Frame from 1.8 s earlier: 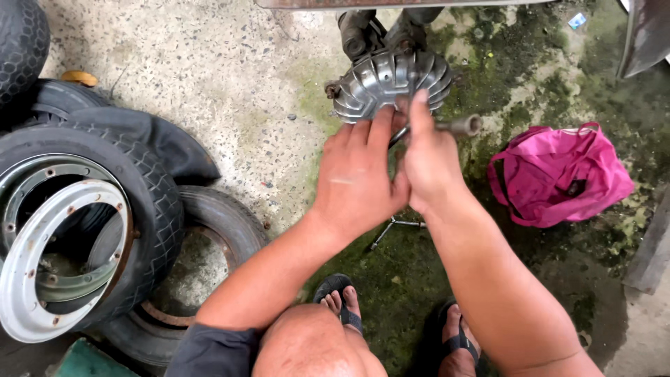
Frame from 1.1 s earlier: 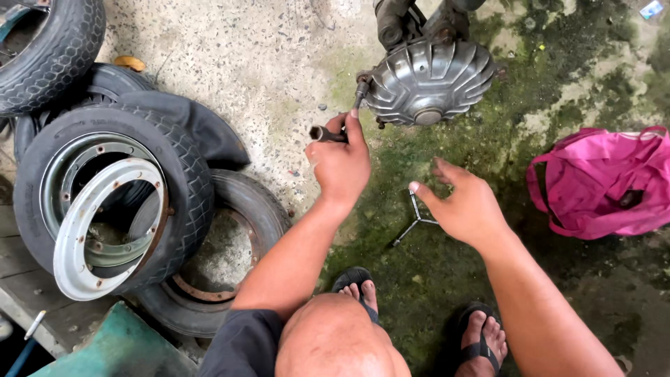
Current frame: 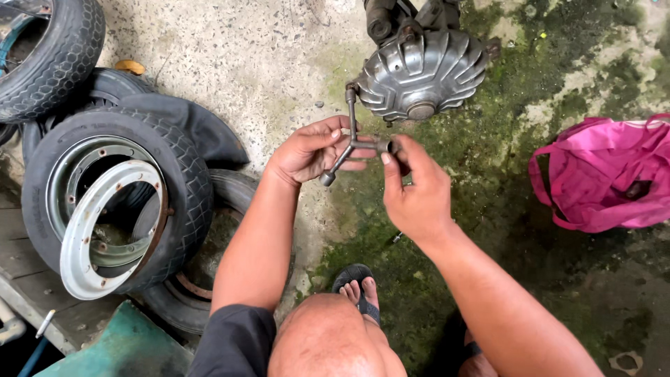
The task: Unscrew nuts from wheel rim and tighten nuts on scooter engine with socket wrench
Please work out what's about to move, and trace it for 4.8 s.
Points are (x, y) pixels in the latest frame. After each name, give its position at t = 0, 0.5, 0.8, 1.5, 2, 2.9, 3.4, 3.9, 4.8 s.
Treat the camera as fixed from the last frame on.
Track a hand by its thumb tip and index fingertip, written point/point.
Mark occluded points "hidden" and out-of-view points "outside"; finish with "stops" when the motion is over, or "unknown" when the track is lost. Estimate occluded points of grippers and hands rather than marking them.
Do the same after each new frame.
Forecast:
large Y-shaped socket wrench: (354, 145) (356, 124) (354, 116) (366, 113) (374, 108) (371, 109) (364, 110) (370, 102) (387, 96)
left hand: (339, 133)/(359, 126) (346, 105)/(364, 106) (355, 101)/(366, 107) (364, 91)/(375, 97) (371, 86)/(388, 93) (370, 85)/(384, 100) (370, 80)/(384, 92) (362, 86)/(386, 90) (390, 87)/(399, 94)
right hand: (385, 155)/(386, 139) (334, 175)/(329, 166) (352, 157)/(348, 122) (333, 166)/(322, 180) (318, 234)/(313, 218) (376, 211)/(403, 230) (375, 248)/(402, 248) (388, 215)/(409, 217) (468, 121)/(467, 110)

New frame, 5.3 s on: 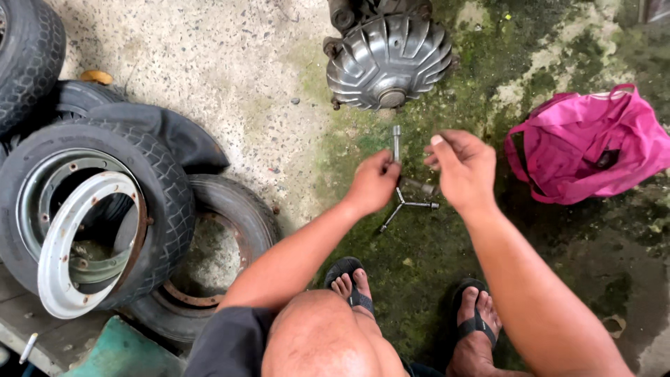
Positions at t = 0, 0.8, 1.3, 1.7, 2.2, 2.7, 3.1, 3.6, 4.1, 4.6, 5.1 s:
large Y-shaped socket wrench: (398, 176) (406, 155) (400, 152) (401, 152) (399, 152) (396, 152) (397, 152) (400, 152) (393, 145) (398, 149) (389, 152)
left hand: (401, 167)/(400, 173) (406, 145)/(404, 155) (398, 140)/(405, 147) (405, 129)/(402, 139) (404, 133)/(399, 138) (403, 128)/(395, 136) (401, 136)/(399, 139) (406, 130)/(398, 137) (407, 125)/(397, 126) (414, 125)/(403, 133) (401, 132)/(397, 139)
right hand: (436, 141)/(432, 137) (428, 159)/(430, 152) (423, 160)/(425, 153) (371, 176)/(368, 174) (400, 176)/(399, 156) (458, 172)/(484, 178) (451, 110)/(470, 141) (385, 157)/(386, 167) (417, 132)/(385, 153) (413, 141)/(398, 144) (393, 166)/(397, 150)

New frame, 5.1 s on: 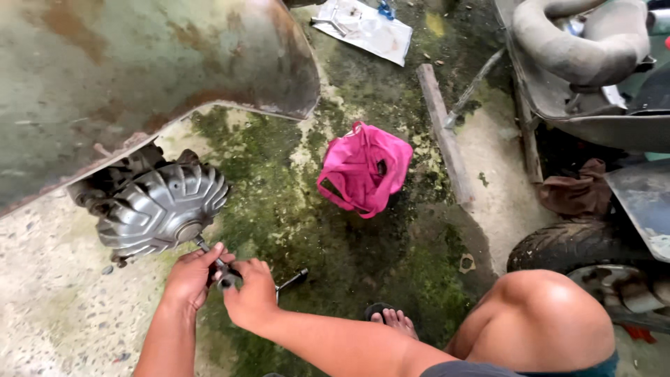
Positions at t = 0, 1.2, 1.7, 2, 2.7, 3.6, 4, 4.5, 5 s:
large Y-shaped socket wrench: (222, 268) (217, 290) (134, 309) (118, 302) (117, 313) (148, 291) (143, 296) (132, 304) (117, 298)
left hand: (223, 244)/(224, 251) (212, 270)/(215, 279) (114, 282)/(132, 285) (111, 273)/(128, 276) (111, 282)/(125, 264) (134, 275)/(132, 282) (126, 283)/(137, 277) (138, 268)/(138, 269) (107, 271)/(108, 290)
right hand: (230, 280)/(227, 263) (221, 301)/(221, 302) (205, 305)/(203, 304) (232, 254)/(252, 264) (96, 338)/(91, 299) (228, 260)/(255, 261) (213, 274)/(238, 269) (124, 317)/(154, 317) (102, 349)/outside

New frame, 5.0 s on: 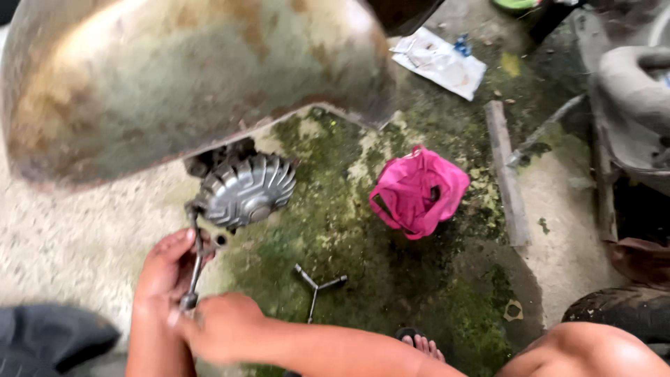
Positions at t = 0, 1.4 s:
left hand: (195, 232)/(193, 248) (193, 219)/(205, 221)
right hand: (184, 291)/(199, 334) (200, 297)/(205, 250)

